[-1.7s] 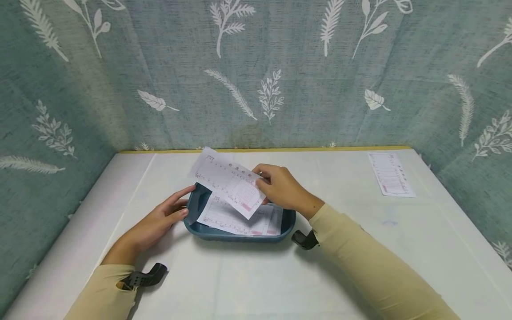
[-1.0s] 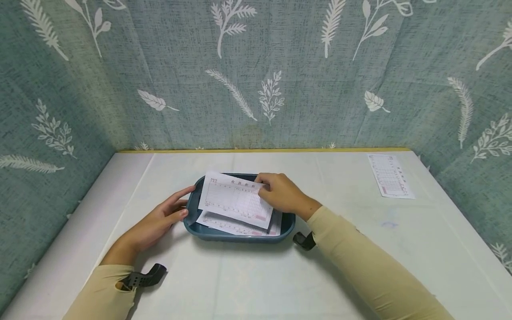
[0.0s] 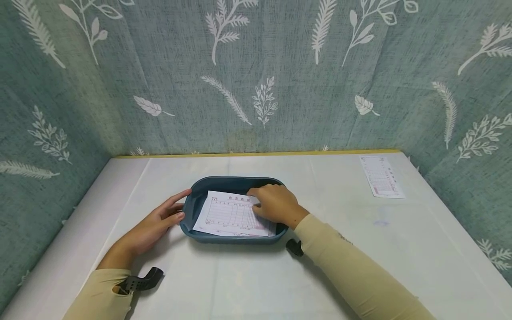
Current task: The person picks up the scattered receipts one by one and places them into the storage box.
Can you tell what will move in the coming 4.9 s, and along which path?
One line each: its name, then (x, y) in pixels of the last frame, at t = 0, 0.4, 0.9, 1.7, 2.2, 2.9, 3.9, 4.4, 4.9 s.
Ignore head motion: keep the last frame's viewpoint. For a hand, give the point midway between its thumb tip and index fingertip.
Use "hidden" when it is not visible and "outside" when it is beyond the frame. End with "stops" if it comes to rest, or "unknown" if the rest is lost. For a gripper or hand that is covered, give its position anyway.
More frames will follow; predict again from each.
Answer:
right hand: (244, 200) (243, 201) (245, 201) (247, 189) (273, 190) (317, 183) (348, 170) (359, 165) (370, 169)

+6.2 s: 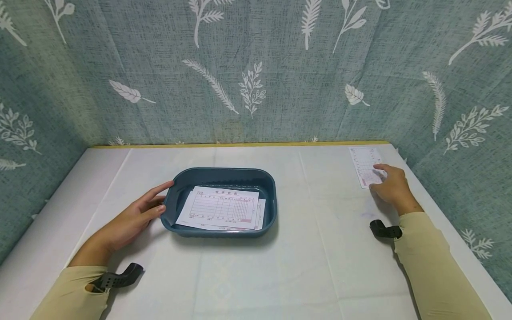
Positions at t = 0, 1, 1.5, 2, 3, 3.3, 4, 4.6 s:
white paper receipt: (368, 166) (356, 165) (351, 162) (348, 161) (335, 162) (330, 162) (317, 162) (300, 171)
right hand: (366, 175) (365, 172) (363, 174) (360, 172) (351, 165) (348, 163) (337, 160) (325, 166)

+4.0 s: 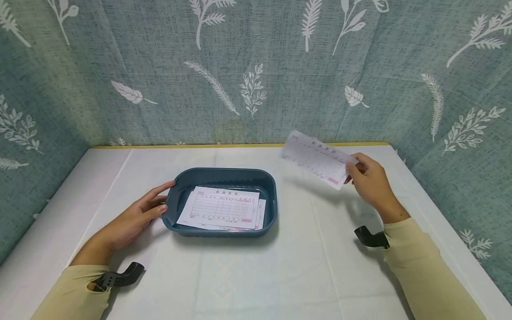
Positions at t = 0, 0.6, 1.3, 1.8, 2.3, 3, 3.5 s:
white paper receipt: (318, 160) (302, 167) (282, 184) (267, 186) (249, 185) (234, 192) hidden
right hand: (337, 161) (325, 166) (307, 180) (292, 182) (274, 181) (257, 187) unknown

